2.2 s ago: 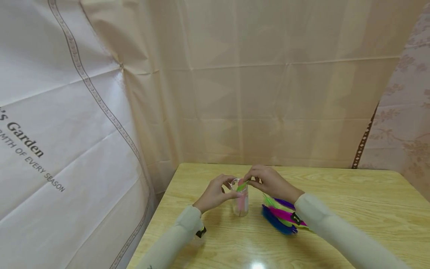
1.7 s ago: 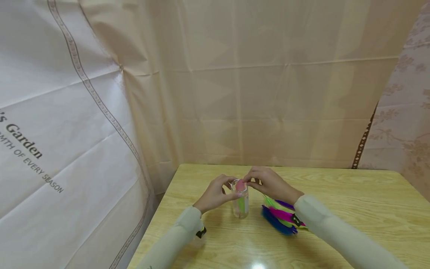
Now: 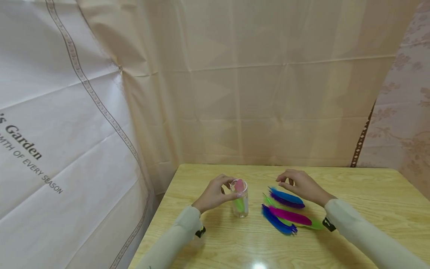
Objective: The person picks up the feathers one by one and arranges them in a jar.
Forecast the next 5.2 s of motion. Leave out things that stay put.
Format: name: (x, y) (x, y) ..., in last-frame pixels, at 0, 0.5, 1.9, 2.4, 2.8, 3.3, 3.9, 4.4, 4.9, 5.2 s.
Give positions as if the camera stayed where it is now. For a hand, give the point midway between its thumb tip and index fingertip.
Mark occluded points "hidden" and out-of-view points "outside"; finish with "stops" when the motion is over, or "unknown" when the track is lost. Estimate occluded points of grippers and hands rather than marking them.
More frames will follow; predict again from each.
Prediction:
light blue feather: (286, 197) (286, 197) (286, 197) (286, 196) (285, 195) (285, 194) (287, 192) (287, 189) (286, 186) (285, 184)
right hand: (278, 183) (287, 187) (294, 197) (294, 199) (295, 199) (296, 194) (297, 191) (297, 188) (295, 183) (295, 182)

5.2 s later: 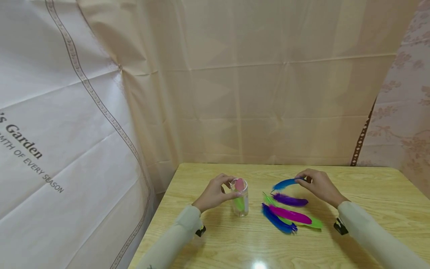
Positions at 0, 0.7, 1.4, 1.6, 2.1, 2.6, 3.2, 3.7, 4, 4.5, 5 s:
light blue feather: (286, 183) (284, 182) (281, 181) (281, 180) (279, 178) (277, 177) (275, 175) (272, 171) (270, 171) (267, 171) (262, 171)
right hand: (295, 181) (294, 179) (293, 179) (292, 178) (291, 176) (290, 174) (288, 171) (285, 169) (284, 168) (280, 168) (276, 168)

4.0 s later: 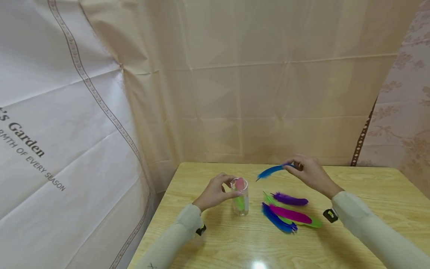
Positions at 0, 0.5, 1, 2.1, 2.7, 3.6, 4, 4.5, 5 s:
light blue feather: (271, 170) (267, 170) (263, 170) (253, 172) (247, 177) (243, 186) (240, 200) stops
right hand: (284, 168) (281, 167) (276, 167) (265, 169) (258, 173) (247, 184) (246, 184) (254, 184) (265, 183)

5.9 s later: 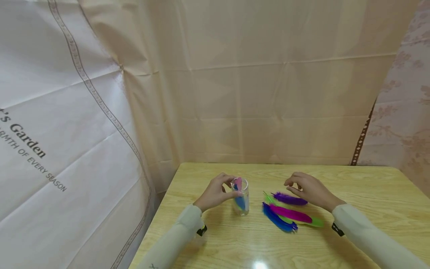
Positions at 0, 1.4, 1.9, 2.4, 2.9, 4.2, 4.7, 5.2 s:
purple feather: (290, 200) (290, 200) (289, 198) (290, 198) (291, 197) (295, 194) (295, 191) (295, 189)
right hand: (287, 188) (302, 197) (301, 200) (303, 202) (304, 197) (304, 192) (304, 190) (304, 188)

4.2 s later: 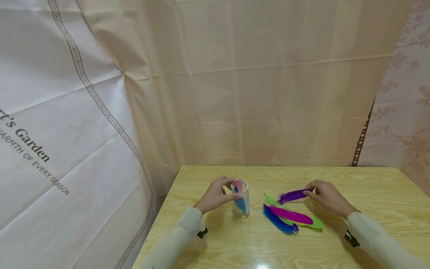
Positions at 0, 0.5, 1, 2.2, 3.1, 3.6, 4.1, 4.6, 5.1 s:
purple feather: (294, 195) (293, 193) (292, 191) (289, 186) (286, 182) (283, 180) (280, 177) (277, 175) (273, 174)
right hand: (304, 193) (304, 191) (304, 189) (301, 184) (298, 180) (296, 177) (293, 175) (289, 173) (286, 172)

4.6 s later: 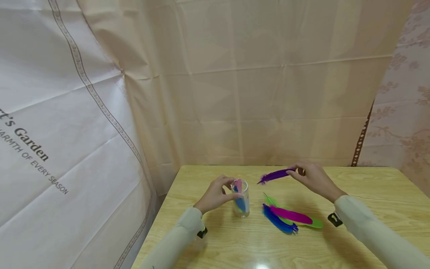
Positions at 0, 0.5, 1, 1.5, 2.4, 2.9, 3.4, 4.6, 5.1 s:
purple feather: (275, 175) (272, 173) (270, 173) (266, 172) (259, 173) (256, 176) (250, 178) (244, 184) (241, 191)
right hand: (288, 173) (285, 171) (282, 170) (279, 169) (271, 169) (268, 172) (263, 172) (252, 180) (249, 183)

